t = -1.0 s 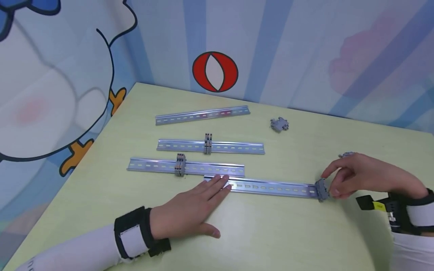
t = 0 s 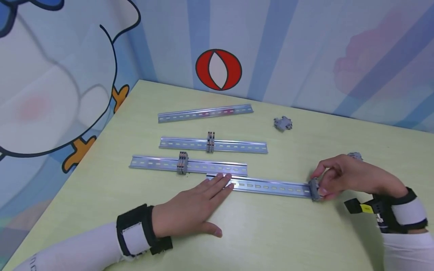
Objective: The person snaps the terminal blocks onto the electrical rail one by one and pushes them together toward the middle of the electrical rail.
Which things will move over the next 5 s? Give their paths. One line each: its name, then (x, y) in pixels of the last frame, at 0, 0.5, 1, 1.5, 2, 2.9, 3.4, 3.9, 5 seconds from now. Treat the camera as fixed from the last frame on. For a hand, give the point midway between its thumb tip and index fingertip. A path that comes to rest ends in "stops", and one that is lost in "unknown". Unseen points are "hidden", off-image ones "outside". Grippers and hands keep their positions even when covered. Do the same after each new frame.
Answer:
gray terminal block: (314, 190) (296, 187) (281, 186) (265, 185) (262, 187) (260, 183) stops
gray terminal block: (355, 157) (355, 157) (355, 157) (355, 157) (355, 157) (354, 160) (353, 161) (353, 160) (329, 177)
right hand: (308, 183) (291, 181) (278, 179) (263, 176) (261, 177) (318, 144) (348, 152) (343, 159) (320, 169)

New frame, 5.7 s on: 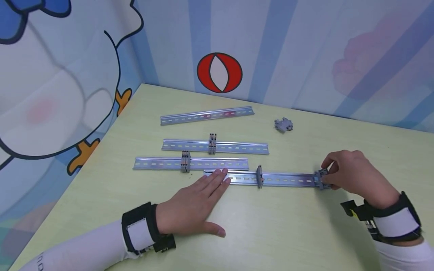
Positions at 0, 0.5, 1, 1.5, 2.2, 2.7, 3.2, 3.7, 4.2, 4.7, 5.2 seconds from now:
gray terminal block: (321, 179) (319, 179) (319, 179) (317, 178) (298, 179) (284, 177) (272, 177) (264, 176) stops
right hand: (313, 173) (310, 172) (308, 171) (312, 170) (293, 170) (279, 170) (269, 170) (262, 171) stops

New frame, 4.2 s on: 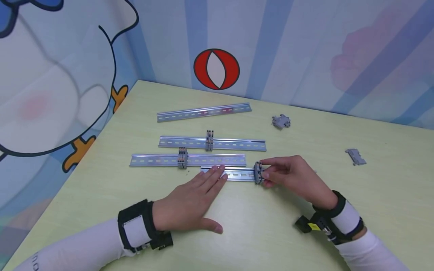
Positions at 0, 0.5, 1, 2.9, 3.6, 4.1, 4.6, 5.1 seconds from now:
gray terminal block: (355, 157) (355, 157) (355, 157) (354, 156) (353, 156) (352, 163) (345, 168) (326, 176)
right hand: (257, 168) (257, 168) (256, 168) (348, 152) (346, 152) (342, 155) (333, 161) (316, 168)

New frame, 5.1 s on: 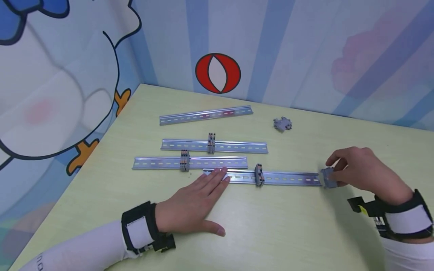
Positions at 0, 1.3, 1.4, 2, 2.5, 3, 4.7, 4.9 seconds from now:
gray terminal block: (328, 178) (319, 177) (319, 177) (317, 176) (316, 176) (306, 176) (267, 175) (265, 175)
right hand: (318, 170) (309, 168) (309, 167) (305, 168) (311, 170) (302, 170) (262, 170) (260, 171)

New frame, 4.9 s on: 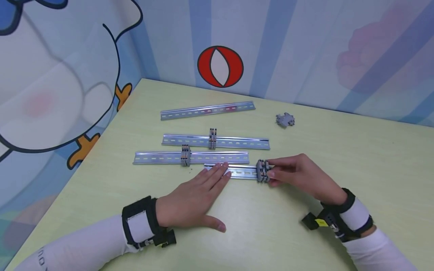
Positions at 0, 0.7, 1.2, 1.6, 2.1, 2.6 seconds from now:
right hand: (262, 167) (260, 167) (260, 166) (260, 165) (263, 156) unknown

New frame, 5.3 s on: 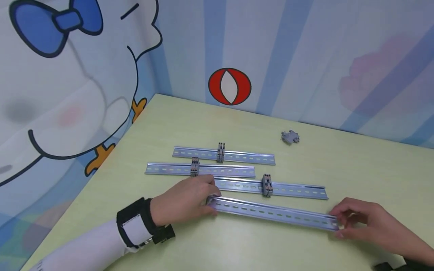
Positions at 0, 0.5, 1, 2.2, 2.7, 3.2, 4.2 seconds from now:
gray terminal block: (290, 137) (290, 137) (290, 137) (289, 137) (292, 133) (304, 135) (332, 209)
left hand: (218, 202) (216, 205) (222, 209) (224, 223) unknown
right hand: (324, 216) (317, 214) (314, 182) (287, 140) (290, 134) (299, 132) (322, 198)

